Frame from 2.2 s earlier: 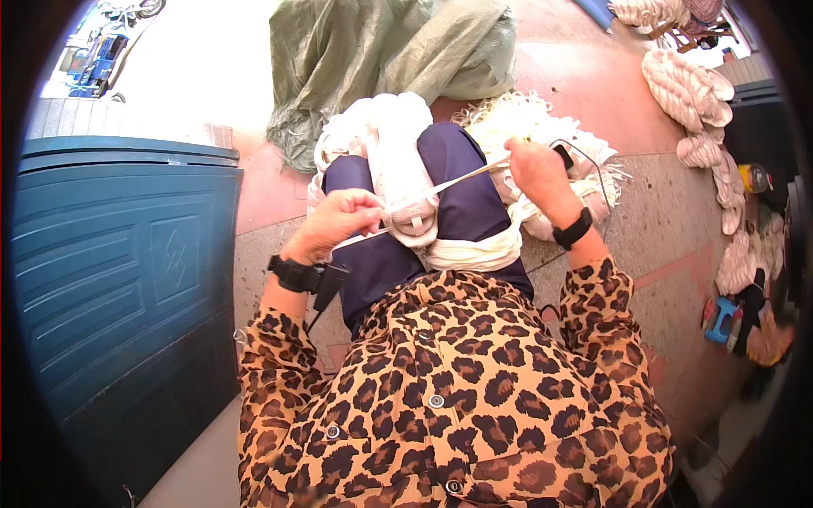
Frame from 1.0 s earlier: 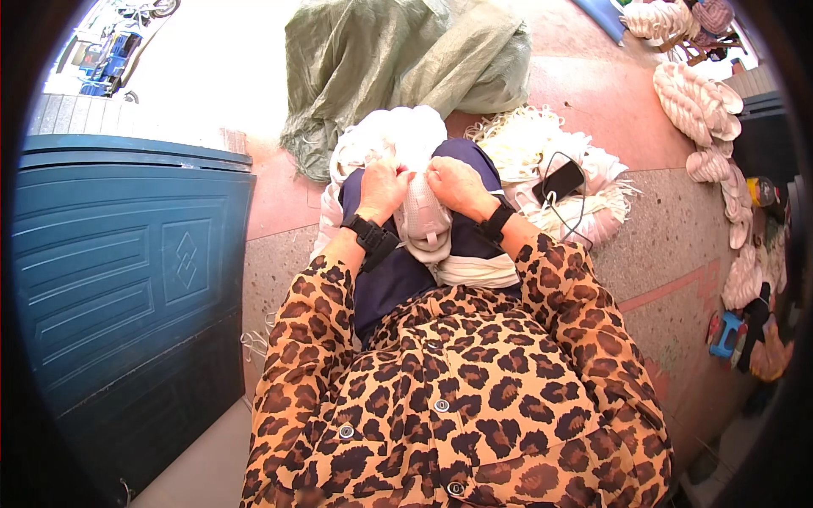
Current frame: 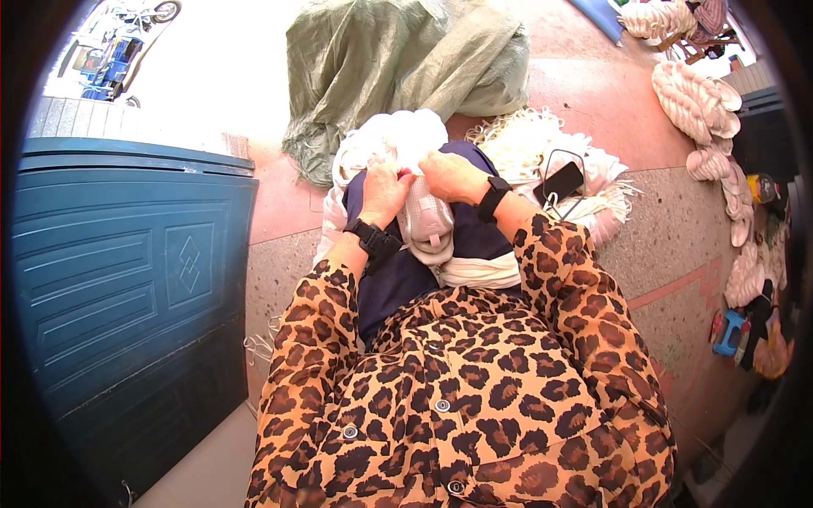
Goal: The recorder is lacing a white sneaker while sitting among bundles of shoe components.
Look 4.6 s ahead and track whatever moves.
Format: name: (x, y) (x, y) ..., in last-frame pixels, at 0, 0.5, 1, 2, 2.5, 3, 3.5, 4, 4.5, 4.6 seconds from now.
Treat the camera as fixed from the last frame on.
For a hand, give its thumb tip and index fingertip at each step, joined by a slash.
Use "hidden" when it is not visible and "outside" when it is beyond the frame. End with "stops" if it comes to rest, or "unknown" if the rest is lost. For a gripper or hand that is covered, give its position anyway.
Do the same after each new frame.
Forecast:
flat white shoelace: (415, 170) (413, 171) (411, 179) (418, 177) (399, 184) (412, 177) (431, 173) (424, 173) (415, 174) (427, 173)
left hand: (412, 178)/(404, 174) (407, 179)/(400, 173) (403, 185)/(397, 177) (393, 184)/(392, 180) (110, 301)/(113, 297) (205, 207)/(204, 214) (422, 179)/(427, 181) (417, 175)/(423, 177) (403, 176)/(407, 168) (425, 183)/(416, 182)
right hand: (430, 178)/(428, 176) (424, 174)/(423, 173) (422, 177)/(422, 181) (433, 181)/(435, 167) (651, 165)/(642, 156) (679, 102)/(669, 91) (450, 177)/(453, 182) (438, 172)/(445, 178) (428, 186)/(441, 181) (434, 184)/(442, 183)

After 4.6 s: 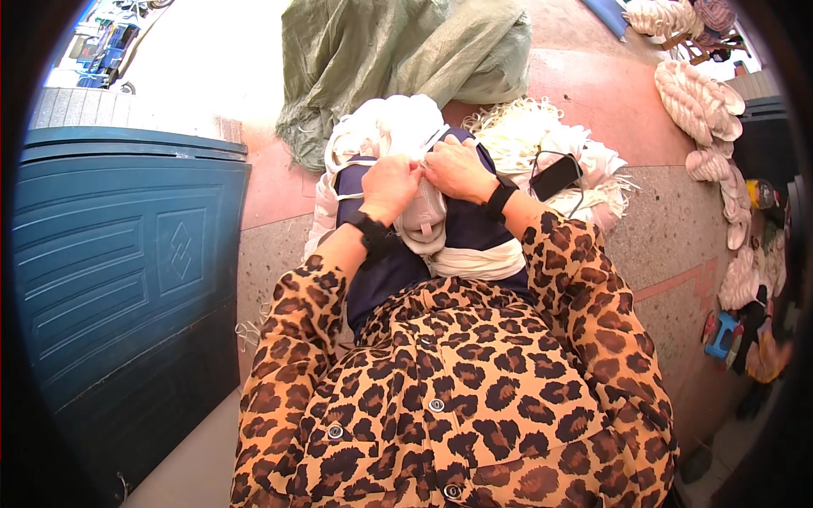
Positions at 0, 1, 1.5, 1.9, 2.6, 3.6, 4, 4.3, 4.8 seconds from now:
flat white shoelace: (420, 159) (398, 161) (400, 156) (404, 165) (411, 166) (407, 154) (409, 162) (441, 132) (453, 121)
left hand: (419, 168)/(410, 168) (387, 171)/(387, 170) (390, 168)/(388, 169) (405, 182)/(391, 176) (404, 191)/(404, 176) (397, 161)/(403, 165) (389, 139)/(388, 135) (414, 146)/(422, 138) (425, 135)/(427, 130)
right hand: (428, 170)/(436, 170) (406, 164)/(415, 156) (405, 153)/(417, 153) (405, 172)/(412, 184) (430, 201)/(433, 196) (418, 145)/(406, 149) unknown

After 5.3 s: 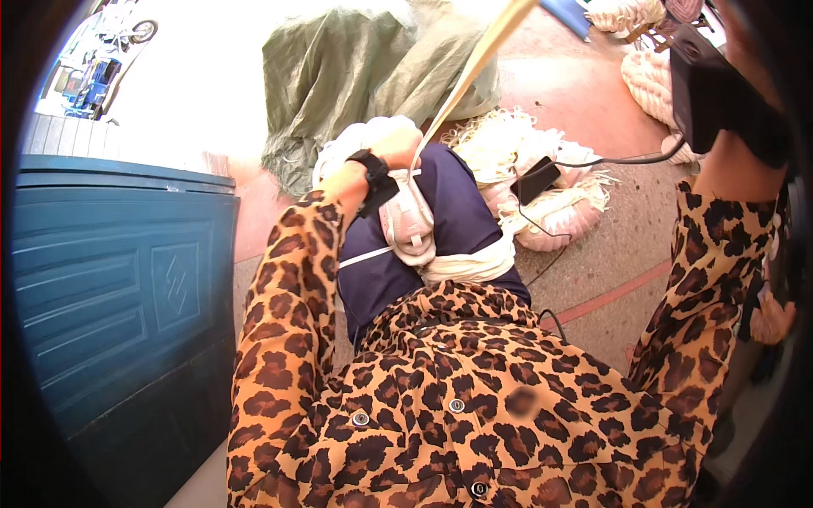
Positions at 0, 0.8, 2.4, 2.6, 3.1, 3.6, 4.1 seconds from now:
flat white shoelace: (433, 128) (406, 175) (405, 122) (383, 169) (387, 185) (395, 184) (396, 180)
left hand: (412, 161)/(414, 153) (380, 180)/(374, 189) (429, 133)/(427, 123) (175, 113)/(181, 139) (201, 202)/(205, 201) (376, 203)/(377, 204) (372, 202)/(372, 205)
right hand: outside/(602, 1) (421, 200)/(425, 198) unknown

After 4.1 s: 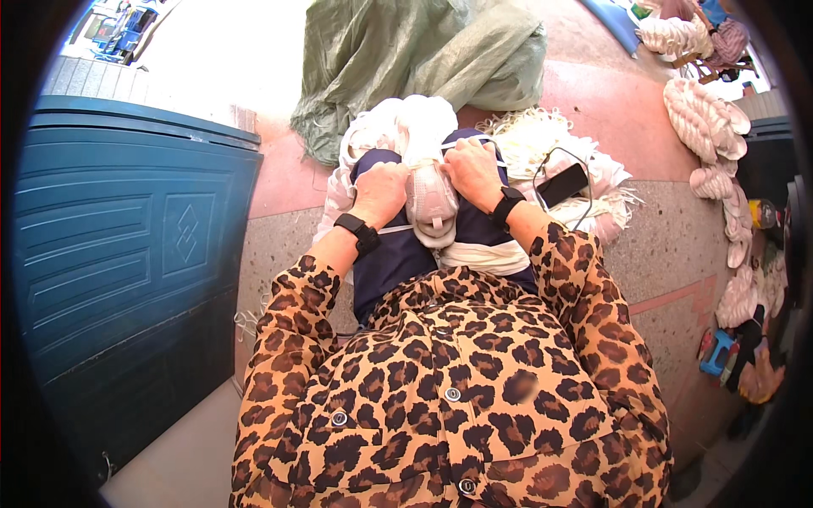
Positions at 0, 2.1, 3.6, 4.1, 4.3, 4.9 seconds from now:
flat white shoelace: (427, 159) (446, 164) (466, 134) (461, 127) (456, 133) (432, 165)
left hand: (400, 177)/(399, 180) (405, 144)/(404, 139) (440, 158)/(433, 153) (441, 147)/(441, 146) (409, 159)/(412, 157) (158, 165)/(161, 167)

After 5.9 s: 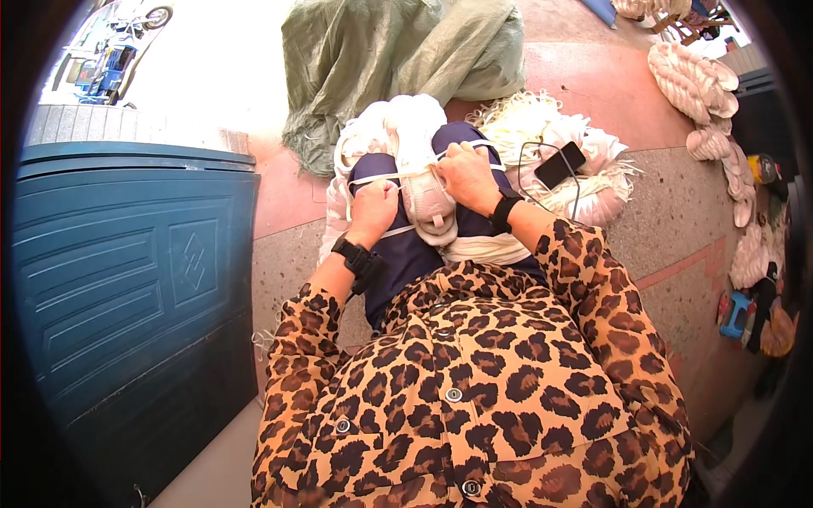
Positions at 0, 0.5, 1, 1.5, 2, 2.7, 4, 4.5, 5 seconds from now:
left hand: (394, 186)/(392, 190) (404, 178)/(396, 183) (407, 194)/(396, 191) (405, 186)/(403, 185) (413, 174)/(408, 169) (422, 188)/(419, 189) (423, 110)/(425, 116) (398, 125)/(397, 120) (410, 189)/(413, 164)
right hand: (444, 174)/(443, 175) (443, 172)/(453, 174) (445, 177)/(451, 175) (446, 175)/(444, 172) (443, 178)/(442, 175) (435, 176)/(432, 166) (442, 183)/(439, 180) (435, 180)/(434, 179) (430, 178)/(425, 169)

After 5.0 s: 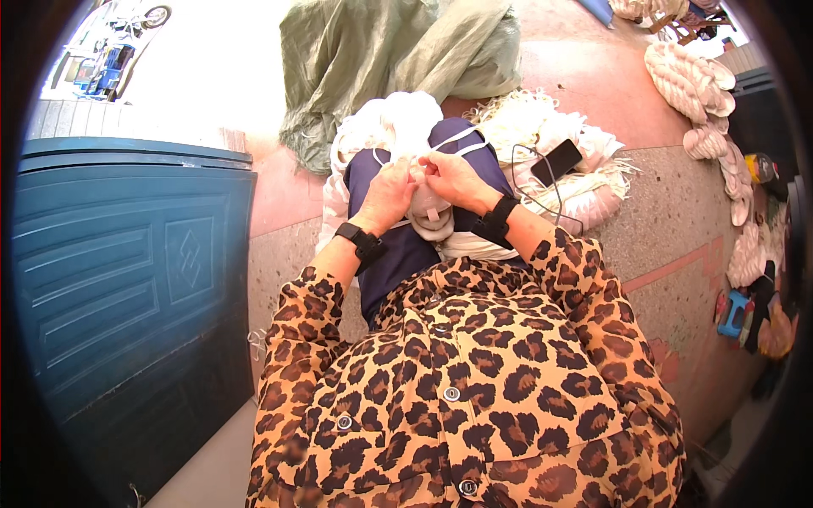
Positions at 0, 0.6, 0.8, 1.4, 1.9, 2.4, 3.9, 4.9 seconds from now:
flat white shoelace: (417, 163) (421, 173) (432, 167) (435, 169) (430, 170) (427, 172) (409, 175) (426, 178)
left hand: (408, 184)/(411, 159) (382, 175)/(377, 168) (405, 165)/(401, 159) (384, 164)/(380, 167) (394, 175)/(392, 175) (405, 192)/(398, 193) (246, 180)/(255, 168) (404, 196)/(401, 198)
right hand: (428, 173)/(423, 164) (468, 133)/(463, 129) (485, 131)/(473, 130) (623, 134)/(613, 129) (557, 118)/(551, 109) (446, 134)/(450, 136) (468, 151)/(472, 149) (460, 180)/(463, 182)

